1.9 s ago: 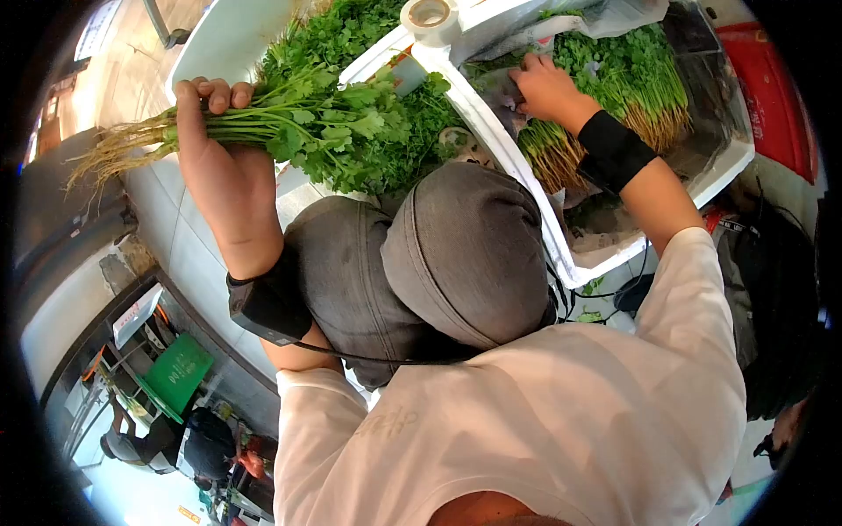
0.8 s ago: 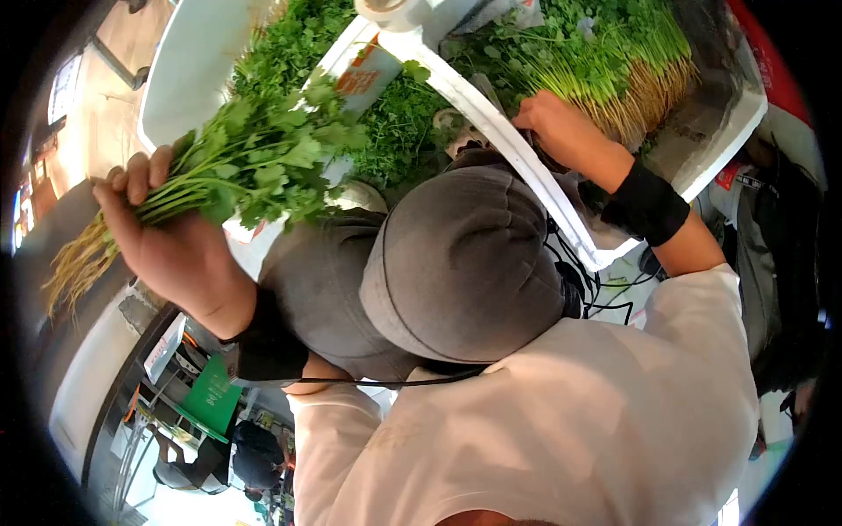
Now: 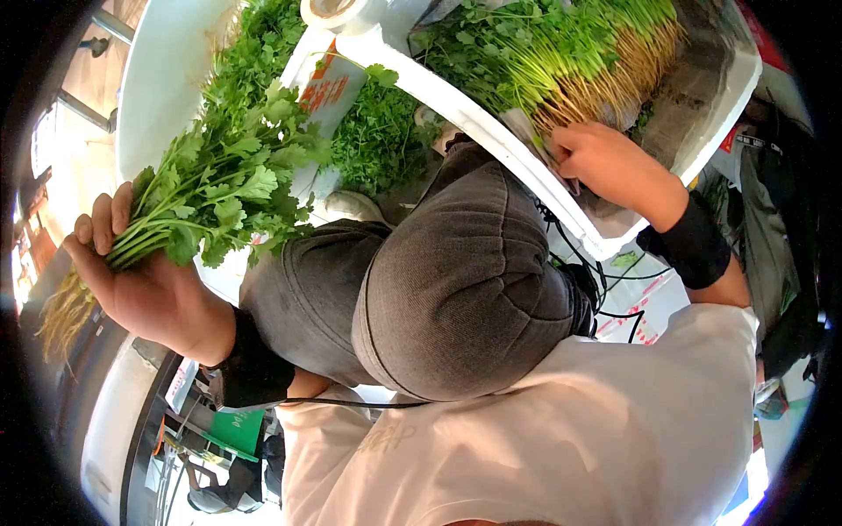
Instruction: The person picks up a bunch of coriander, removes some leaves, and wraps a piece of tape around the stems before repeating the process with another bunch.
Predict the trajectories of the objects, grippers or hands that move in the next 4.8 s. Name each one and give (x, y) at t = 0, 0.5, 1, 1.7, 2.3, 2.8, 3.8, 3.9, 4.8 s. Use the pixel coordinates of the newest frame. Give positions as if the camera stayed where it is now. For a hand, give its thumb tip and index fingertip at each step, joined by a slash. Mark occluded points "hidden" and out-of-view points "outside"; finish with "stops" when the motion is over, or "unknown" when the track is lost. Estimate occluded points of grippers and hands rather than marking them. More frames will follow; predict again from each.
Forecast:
coriander bunch with roots: (182, 210) (185, 206) (187, 210) (163, 286) (214, 360) (201, 374) (216, 398) (216, 396) (177, 372)
damp newspaper piece: (537, 142) (631, 199) (737, 60) (657, 65) stops
single coriander plant: hidden hidden hidden hidden (516, 56) (560, 27) hidden hidden (121, 362)
left hand: (75, 237)/(92, 246) (75, 224)/(92, 235) (75, 224)/(93, 230) (46, 295)/(81, 242) (104, 358)/(128, 318) (112, 370)/(133, 348) (130, 400)/(132, 369) (140, 408)/(128, 366) (102, 388)/(79, 342)
right hand: (575, 173)/(576, 173) (688, 219)/(679, 213) unknown

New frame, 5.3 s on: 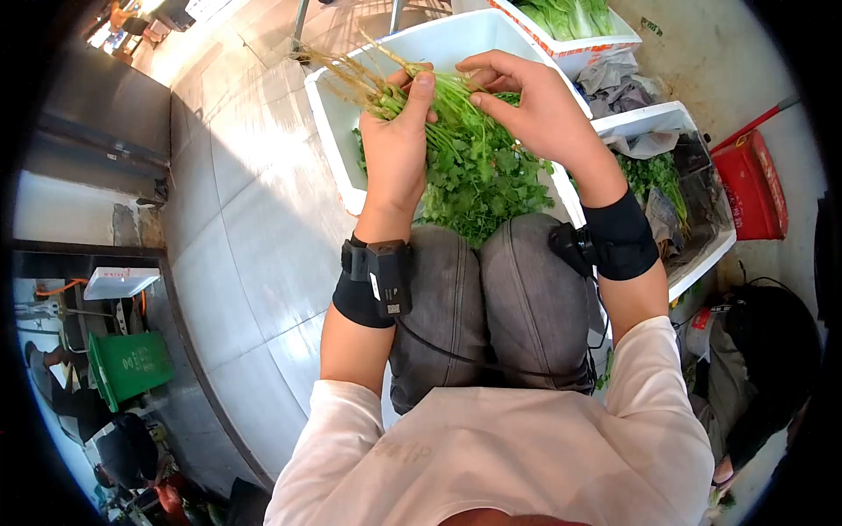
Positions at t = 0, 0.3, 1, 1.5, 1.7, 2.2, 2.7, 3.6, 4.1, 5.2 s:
coriander bunch with roots: (447, 138) (451, 139) (457, 134) (434, 125) (446, 128) (465, 126) (421, 142) (435, 125) (426, 131) (411, 120)
left hand: (425, 71)/(428, 65) (431, 74)/(428, 75) (436, 78)/(435, 80) (427, 77)/(428, 66) (443, 85)/(441, 66) (456, 81)/(461, 65) (441, 91)/(431, 73) (393, 72)/(385, 61) (412, 80)/(407, 67) (381, 83)/(376, 76)
right hand: (479, 94)/(463, 63) (482, 86)/(470, 60) (492, 82)/(482, 79) (468, 85)/(466, 72) (487, 80)/(483, 66) (500, 80)/(489, 67) (536, 38)/(528, 27) (522, 112)/(518, 98) (446, 105)/(457, 78) (464, 117)/(454, 95)

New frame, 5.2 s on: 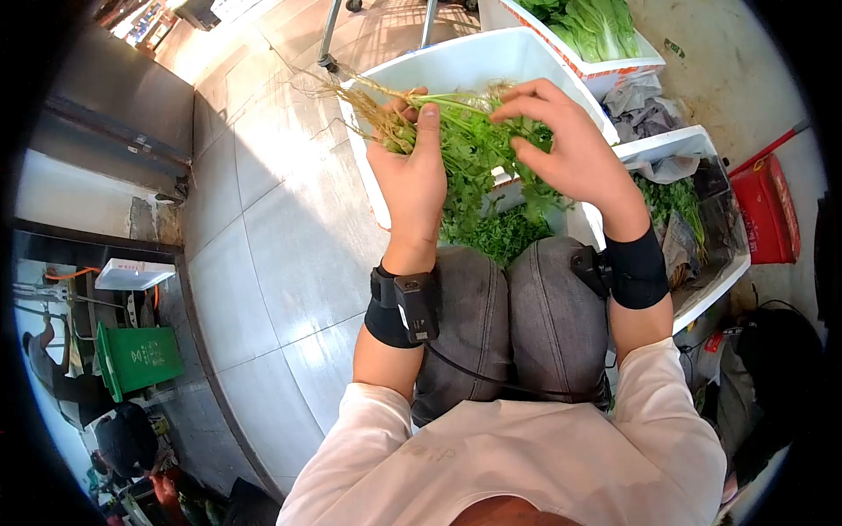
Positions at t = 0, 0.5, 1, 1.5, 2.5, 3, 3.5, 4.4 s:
coriander bunch with roots: (460, 142) (471, 150) (472, 158) (475, 154) (460, 149) (468, 166) (476, 171) (475, 172)
left hand: (433, 103)/(426, 94) (452, 109)/(451, 105) (453, 105)/(452, 101) (462, 109)/(462, 98) (416, 99)/(427, 87) (453, 102)/(458, 82) (470, 111)/(466, 96) (479, 115)/(478, 103)
right hand: (512, 143)/(503, 120) (492, 123)/(483, 104) (494, 130)/(483, 110) (494, 119)/(498, 106) (578, 136)/(580, 130) (482, 133)/(466, 111) (488, 122)/(471, 115) (506, 120)/(474, 91)

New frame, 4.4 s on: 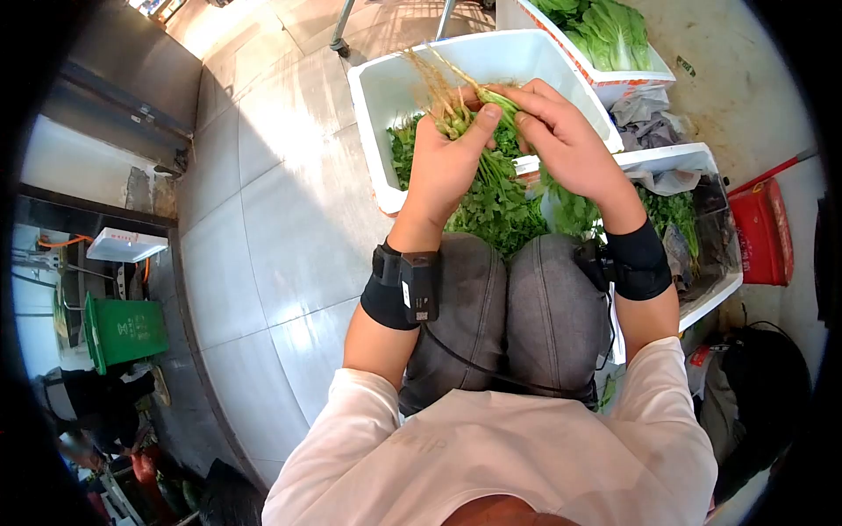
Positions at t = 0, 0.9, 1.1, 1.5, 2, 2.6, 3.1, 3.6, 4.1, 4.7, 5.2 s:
coriander bunch with roots: (487, 160) (489, 154) (484, 161) (482, 162) (469, 150) (470, 139) (472, 147) (495, 150) (485, 161) (485, 150) (491, 151)
left hand: (497, 105)/(495, 95) (476, 96)/(467, 83) (465, 93)/(461, 85) (470, 94)/(472, 86) (433, 88)/(430, 85) (435, 85)/(436, 85) (485, 107)/(486, 98) (473, 100)/(479, 89) (486, 109)/(484, 78) (480, 96)/(489, 85) (499, 120)/(507, 101)
right hand: (521, 113)/(493, 82) (543, 92)/(520, 76) (519, 107)/(495, 89) (512, 110)/(494, 102) (544, 97)/(536, 91) (522, 120)/(516, 104) (596, 59)/(594, 52) (563, 133)/(556, 102) (499, 133)/(491, 114) (502, 115)/(490, 82) (496, 117)/(492, 95)

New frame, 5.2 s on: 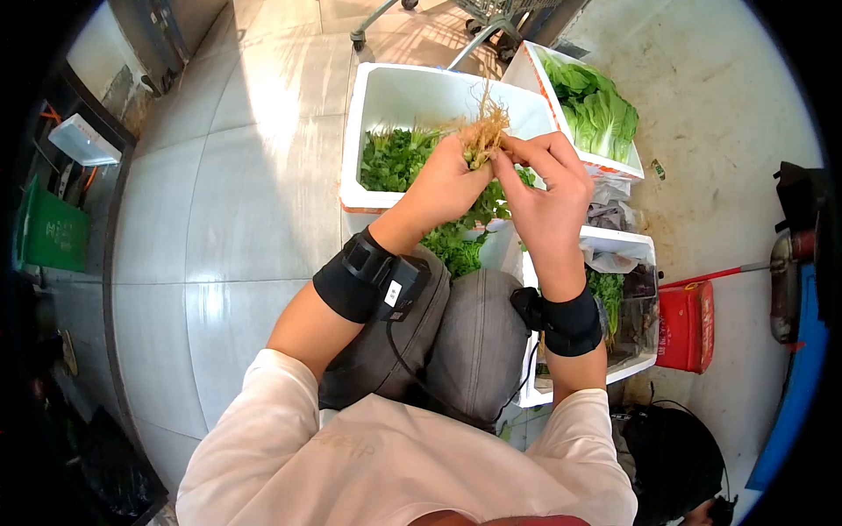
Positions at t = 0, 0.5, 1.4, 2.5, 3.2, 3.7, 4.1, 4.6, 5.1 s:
coriander bunch with roots: (484, 178) (485, 188) (470, 172) (473, 180) (474, 176) (469, 177) (467, 174) (467, 182) (467, 169)
left hand: (499, 156)/(511, 144) (510, 158)/(516, 148) (445, 91)/(453, 124) (454, 97)/(467, 131) (463, 104)/(472, 129) (476, 108)/(481, 125) (482, 116)/(474, 132) (516, 171)/(503, 160) (446, 101)/(450, 109)
right hand: (502, 152)/(508, 134) (508, 149)/(511, 137) (486, 180)/(484, 146) (500, 179)/(493, 163) (500, 172)/(502, 162) (508, 155)/(503, 143) (522, 160)/(515, 148) (578, 152)/(573, 142) (536, 191)/(542, 173)

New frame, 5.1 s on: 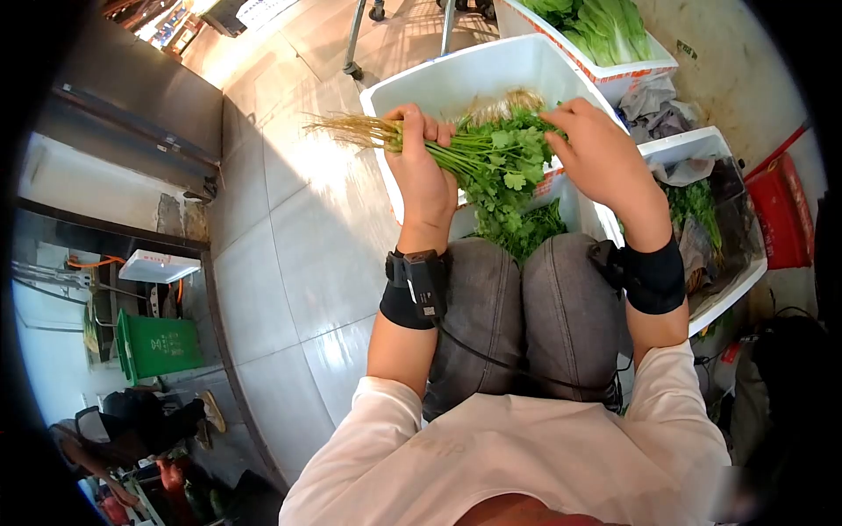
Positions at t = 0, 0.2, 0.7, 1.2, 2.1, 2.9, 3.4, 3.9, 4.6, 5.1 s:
coriander bunch with roots: (467, 151) (473, 143) (486, 142) (493, 147) (553, 140) (579, 160) (596, 168) (585, 166) (548, 158) (555, 170)
single coriander plant: hidden hidden hidden hidden hidden (687, 153) (626, 138) (607, 141) (590, 141) (578, 141)
left hand: (407, 103)/(417, 107) (426, 97)/(440, 101) (484, 93)/(492, 98) (479, 98)/(492, 109) (546, 102)/(533, 100) (593, 132)/(591, 124) (625, 129)/(618, 108) (599, 118)/(587, 106) (585, 120)/(577, 110) (543, 96)/(539, 90)
right hand: (549, 137)/(549, 115) (490, 170)/(483, 109) (490, 146)/(489, 114) (488, 157)/(489, 131) (662, 251)/(668, 243) (718, 155)/(734, 133) (636, 121)/(629, 73) (618, 134)/(606, 74) (682, 90)/(681, 81) (642, 155)/(642, 136)

